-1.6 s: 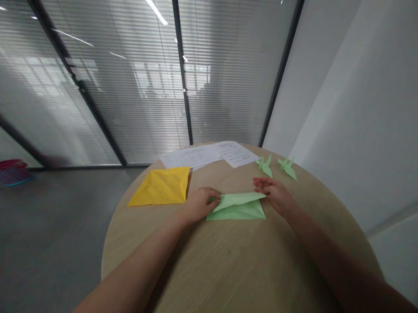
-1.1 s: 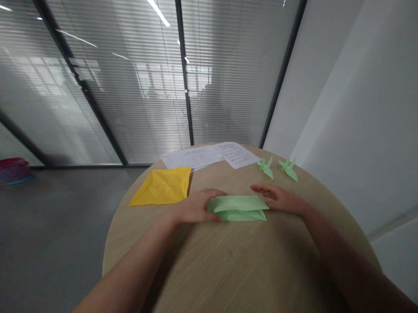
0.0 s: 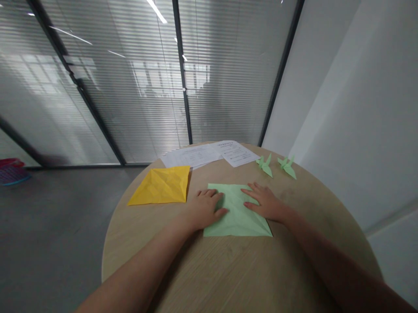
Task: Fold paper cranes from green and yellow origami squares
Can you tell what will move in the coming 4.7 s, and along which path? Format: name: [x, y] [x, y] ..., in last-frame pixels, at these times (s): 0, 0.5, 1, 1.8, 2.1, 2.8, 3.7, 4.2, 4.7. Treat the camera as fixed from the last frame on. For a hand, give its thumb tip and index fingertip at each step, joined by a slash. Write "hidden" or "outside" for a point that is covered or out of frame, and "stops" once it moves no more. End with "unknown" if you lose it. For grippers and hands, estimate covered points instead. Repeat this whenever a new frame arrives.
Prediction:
green origami sheet: [235, 210] [235, 209] [235, 209] [235, 209] [235, 209] [235, 209] [236, 214] [234, 187] [227, 196]
left hand: [227, 209]/[223, 195] [200, 189]/[197, 186] [198, 189]/[196, 186] [198, 189]/[196, 187] [199, 189]/[196, 186] [198, 187]/[196, 178] [215, 192]/[217, 195] [217, 187]/[219, 183] [208, 186]/[215, 183]
right hand: [245, 202]/[241, 190] [259, 187]/[255, 182] [259, 188]/[255, 183] [259, 188]/[255, 183] [258, 188]/[254, 183] [249, 191]/[244, 183] [247, 197]/[243, 189] [252, 180]/[248, 183] [255, 185]/[252, 183]

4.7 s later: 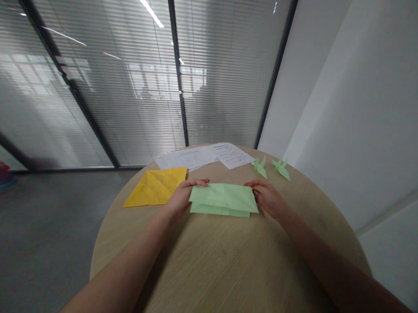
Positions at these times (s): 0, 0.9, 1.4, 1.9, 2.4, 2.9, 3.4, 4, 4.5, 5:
green origami sheet: [223, 199] [230, 214] [231, 210] [229, 209] [225, 208] [229, 208] [229, 210] [228, 212] [227, 215] [221, 220]
left hand: [203, 189]/[210, 185] [220, 214]/[222, 200] [221, 213]/[217, 195] [225, 210]/[217, 193] [219, 209]/[217, 194] [221, 214]/[219, 203] [222, 209]/[220, 199] [219, 194]/[218, 195] [219, 197]/[219, 203] [219, 197]/[216, 205]
right hand: [250, 187]/[248, 186] [239, 210]/[233, 203] [247, 194]/[244, 191] [233, 209]/[228, 196] [230, 205]/[228, 193] [236, 197]/[235, 191] [237, 202]/[236, 196] [243, 199]/[244, 190] [240, 201]/[236, 196] [247, 208]/[235, 206]

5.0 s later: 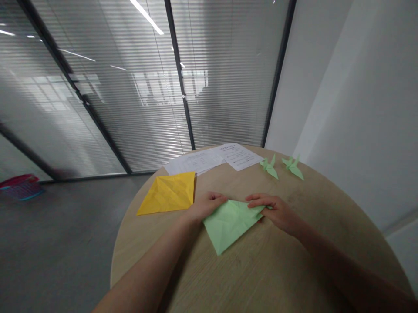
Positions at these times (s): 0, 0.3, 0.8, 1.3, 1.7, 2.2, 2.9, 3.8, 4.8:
green origami sheet: [232, 223] [230, 225] [232, 229] [223, 220] [225, 220] [236, 193] [238, 192] [243, 207] [233, 215]
left hand: [229, 200]/[226, 209] [229, 204]/[225, 211] [233, 209]/[235, 213] [225, 200]/[220, 208] [227, 198]/[221, 209] [212, 181]/[212, 188] [234, 198]/[234, 198] [237, 204]/[238, 207] [232, 193]/[231, 204]
right hand: [258, 211]/[246, 209] [263, 210]/[251, 210] [247, 216]/[249, 222] [260, 209]/[265, 216] [257, 198]/[255, 202] [262, 193]/[263, 196] [258, 200]/[256, 188] [249, 206]/[249, 199] [257, 214]/[240, 209]

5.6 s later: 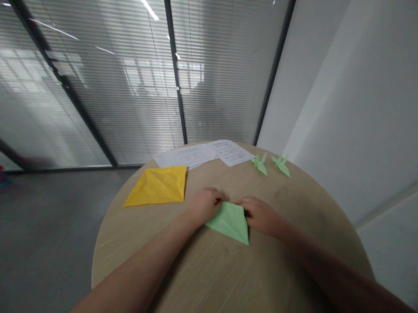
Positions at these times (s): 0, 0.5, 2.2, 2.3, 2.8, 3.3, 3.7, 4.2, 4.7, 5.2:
green origami sheet: [231, 221] [225, 221] [227, 218] [227, 218] [229, 216] [230, 219] [229, 213] [228, 212] [228, 211] [229, 215]
left hand: [219, 203]/[224, 204] [218, 204]/[222, 207] [222, 212]/[224, 204] [222, 212]/[223, 204] [223, 211]/[222, 202] [223, 211]/[221, 202] [222, 208]/[223, 198] [221, 207]/[222, 200] [221, 206]/[223, 199] [223, 209]/[222, 198]
right hand: [243, 216]/[233, 214] [234, 218]/[230, 218] [264, 233]/[267, 243] [264, 233]/[267, 243] [244, 217]/[234, 213] [253, 222]/[255, 229] [243, 213]/[236, 211] [253, 219]/[252, 225] [245, 208]/[242, 212] [244, 210]/[238, 205]

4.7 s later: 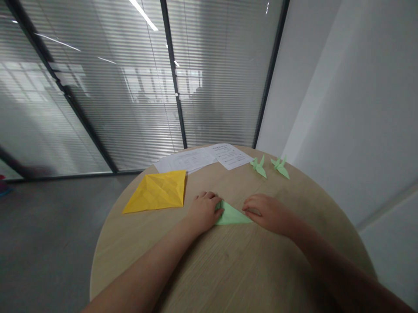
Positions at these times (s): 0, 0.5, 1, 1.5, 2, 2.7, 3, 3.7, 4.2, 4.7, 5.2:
green origami sheet: [229, 215] [229, 218] [226, 217] [225, 217] [228, 219] [234, 224] [235, 225] [250, 202] [247, 209] [237, 205] [233, 215]
left hand: [221, 209]/[223, 202] [223, 212]/[222, 201] [219, 210]/[218, 204] [216, 212]/[218, 193] [228, 205]/[230, 197] [232, 206]/[229, 210] [232, 208]/[231, 212] [218, 201]/[218, 203] [227, 198]/[226, 196] [228, 202]/[225, 210] [232, 198]/[228, 207]
right hand: [245, 211]/[242, 216] [244, 213]/[239, 208] [245, 207]/[242, 205] [238, 210]/[236, 209] [234, 210]/[230, 210] [233, 204]/[235, 207] [234, 205]/[233, 206] [253, 185]/[252, 187] [248, 191]/[247, 193] [243, 196]/[242, 199] [241, 204]/[241, 209]

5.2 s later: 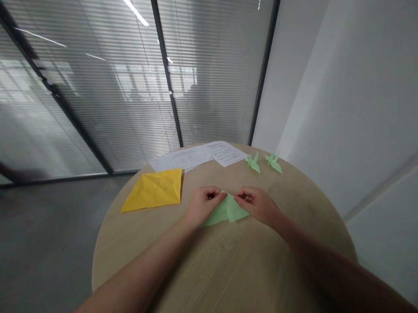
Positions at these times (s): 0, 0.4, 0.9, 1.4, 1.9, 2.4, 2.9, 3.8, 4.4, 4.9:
green origami sheet: [227, 210] [215, 195] [218, 193] [226, 195] [229, 193] [234, 190] [237, 193] [227, 200] [223, 200] [226, 203]
left hand: [226, 194]/[223, 202] [212, 181]/[209, 187] [211, 179]/[208, 183] [216, 187]/[209, 186] [222, 191]/[220, 191] [235, 206]/[227, 182] [226, 207]/[232, 184] [221, 195]/[224, 184] [208, 194]/[221, 185] [223, 196]/[223, 186]
right hand: [235, 199]/[235, 203] [243, 192]/[244, 196] [236, 196]/[233, 190] [229, 201]/[225, 193] [229, 202]/[226, 189] [231, 195]/[227, 187] [228, 200]/[228, 176] [239, 201]/[229, 190] [238, 209]/[226, 190] [232, 200]/[232, 185]

